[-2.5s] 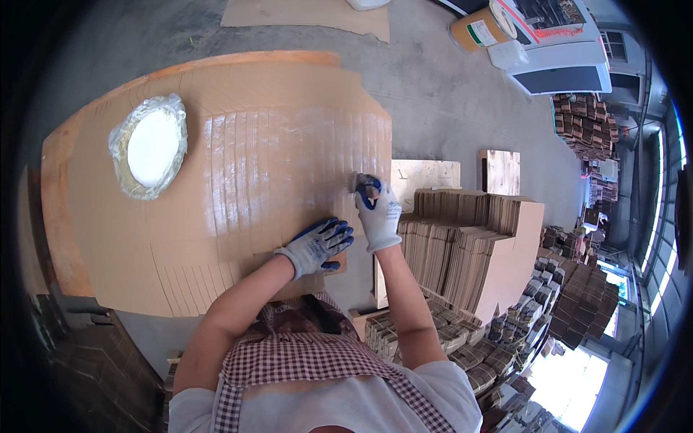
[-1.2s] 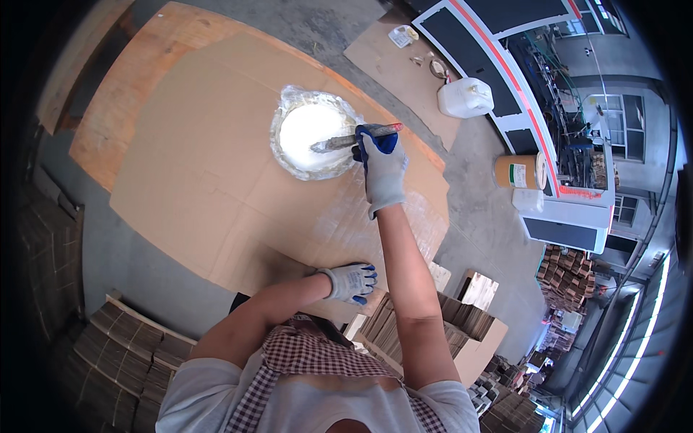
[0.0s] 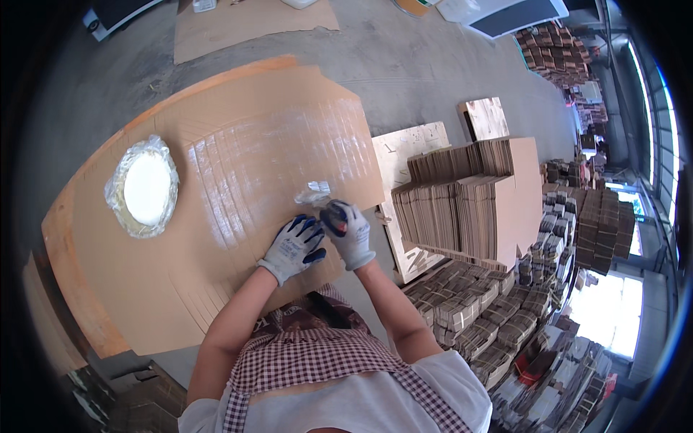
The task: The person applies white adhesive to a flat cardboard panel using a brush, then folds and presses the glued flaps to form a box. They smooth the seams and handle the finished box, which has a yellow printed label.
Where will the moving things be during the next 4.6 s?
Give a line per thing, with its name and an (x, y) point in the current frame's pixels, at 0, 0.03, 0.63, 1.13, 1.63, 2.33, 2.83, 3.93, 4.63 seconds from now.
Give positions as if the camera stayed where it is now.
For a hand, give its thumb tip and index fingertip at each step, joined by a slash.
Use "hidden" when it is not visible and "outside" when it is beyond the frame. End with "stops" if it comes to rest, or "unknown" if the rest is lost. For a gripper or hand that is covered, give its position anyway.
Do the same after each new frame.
glue brush with red-tipped handle: (330, 213) (340, 206) (388, 191) (328, 217) (318, 217) (308, 230) (349, 178) (325, 163) (370, 188)
left hand: (322, 253)/(321, 232) (322, 253)/(321, 232) (321, 252)/(321, 233) (320, 254)/(318, 233) (324, 255)/(319, 235) (325, 257)/(323, 241) (322, 257)/(323, 237) (323, 258)/(322, 238) (351, 249)/(355, 221)
right hand: (322, 224)/(333, 204) (332, 217)/(344, 199) (377, 198)/(390, 186) (330, 222)/(339, 202) (318, 225)/(326, 206) (308, 241)/(311, 220) (334, 193)/(347, 175) (319, 172)/(330, 154) (371, 184)/(373, 179)

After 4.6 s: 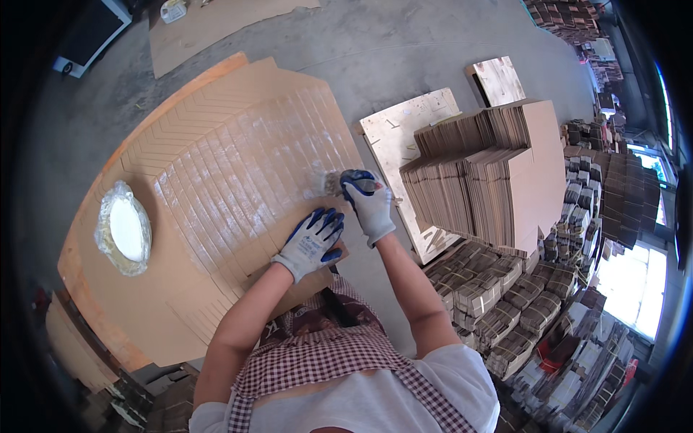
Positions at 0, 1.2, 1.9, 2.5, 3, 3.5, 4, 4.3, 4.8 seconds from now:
glue brush with red-tipped handle: (351, 185) (309, 219) (391, 154) (376, 158) (372, 161) (355, 132) (346, 122) (344, 109) (353, 90)
right hand: (350, 180)/(354, 174) (306, 231)/(303, 215) (380, 158)/(385, 151) (364, 164)/(371, 157) (361, 168)/(365, 158) (357, 132)/(359, 123) (351, 121)/(354, 115) (344, 109)/(348, 103) (342, 94)/(350, 86)

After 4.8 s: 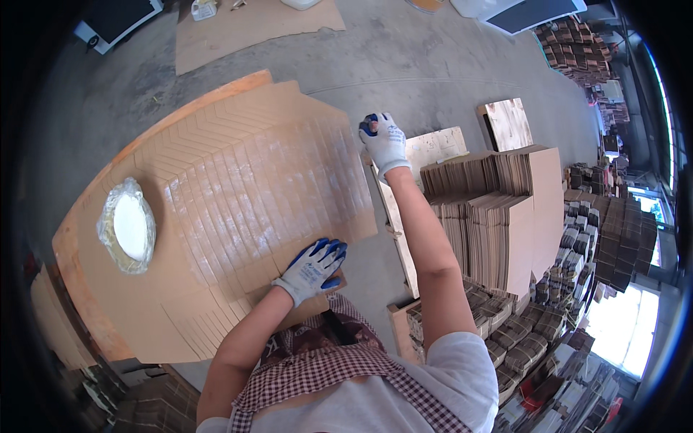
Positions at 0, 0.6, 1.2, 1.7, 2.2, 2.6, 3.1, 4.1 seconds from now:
glue brush with red-tipped handle: (370, 127) (357, 118) (339, 162) (334, 184) (288, 195) (262, 180) (261, 173) (218, 191)
left hand: (340, 281)/(344, 253) (340, 281)/(343, 254) (341, 282)/(345, 252) (342, 292)/(345, 269) (300, 299)/(299, 281) (304, 299)/(303, 279) stops
right hand: (360, 129)/(368, 122) (355, 113)/(364, 110) (340, 166)/(340, 154) (334, 173)/(336, 177) (278, 195)/(285, 193) (256, 186)/(264, 179) (250, 179)/(260, 172) (209, 200)/(218, 189)

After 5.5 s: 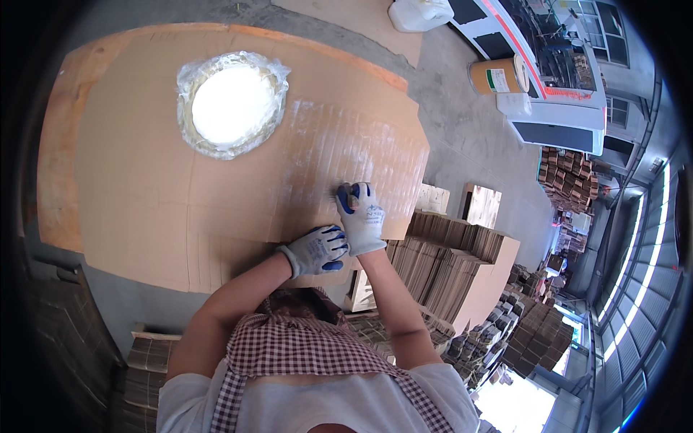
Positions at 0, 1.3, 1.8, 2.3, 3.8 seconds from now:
glue brush with red-tipped handle: (349, 198) (351, 219) (312, 144) (266, 96) (329, 199)
left hand: (341, 265)/(343, 249) (320, 269)/(320, 260) (322, 268)/(321, 261) (324, 266)/(323, 259) (315, 267)/(318, 257)
right hand: (339, 195)/(351, 187) (339, 222)/(356, 211) (295, 153)/(313, 132) (249, 104)/(269, 85) (326, 221)/(325, 204)

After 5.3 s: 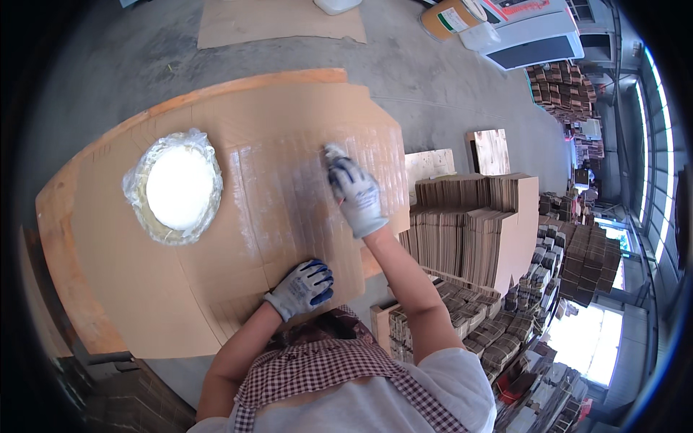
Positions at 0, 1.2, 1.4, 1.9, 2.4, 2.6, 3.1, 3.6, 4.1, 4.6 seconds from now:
glue brush with red-tipped handle: (337, 173) (347, 214) (366, 215) (351, 236) (351, 238) (333, 246) (346, 230) (349, 174) (380, 153) (390, 137)
right hand: (339, 185)/(336, 166) (343, 214)/(358, 200) (353, 215)/(367, 211) (346, 236)/(359, 227) (339, 239)/(352, 228) (329, 245)/(342, 234) (332, 231)/(342, 216) (345, 176)/(351, 163) (371, 160)/(379, 151) (384, 139)/(397, 136)

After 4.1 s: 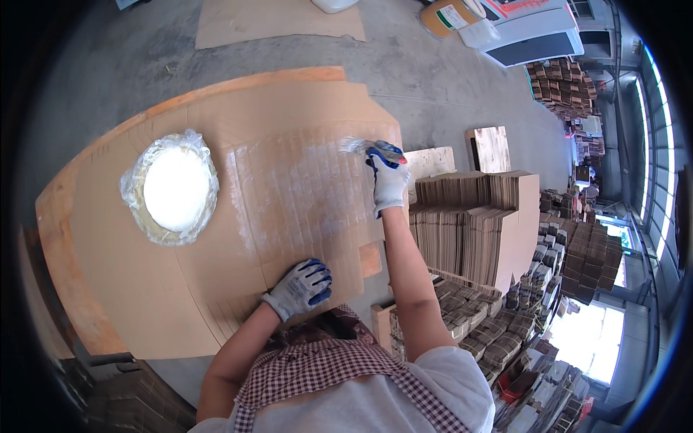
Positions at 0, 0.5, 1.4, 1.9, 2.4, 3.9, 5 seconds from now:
glue brush with red-tipped handle: (374, 150) (383, 134) (387, 197) (361, 226) (399, 225) (406, 146) (261, 141)
left hand: (325, 295)/(327, 283) (325, 294)/(326, 282) (324, 292)/(327, 281) (321, 292)/(324, 281) (344, 297)/(347, 280) (374, 270)/(374, 251) (228, 268)/(217, 249)
right hand: (365, 157)/(373, 148) (377, 136)/(390, 132) (379, 209)/(384, 194) (362, 243)/(357, 230) (400, 237)/(398, 224) (405, 156)/(403, 142) (257, 148)/(259, 135)

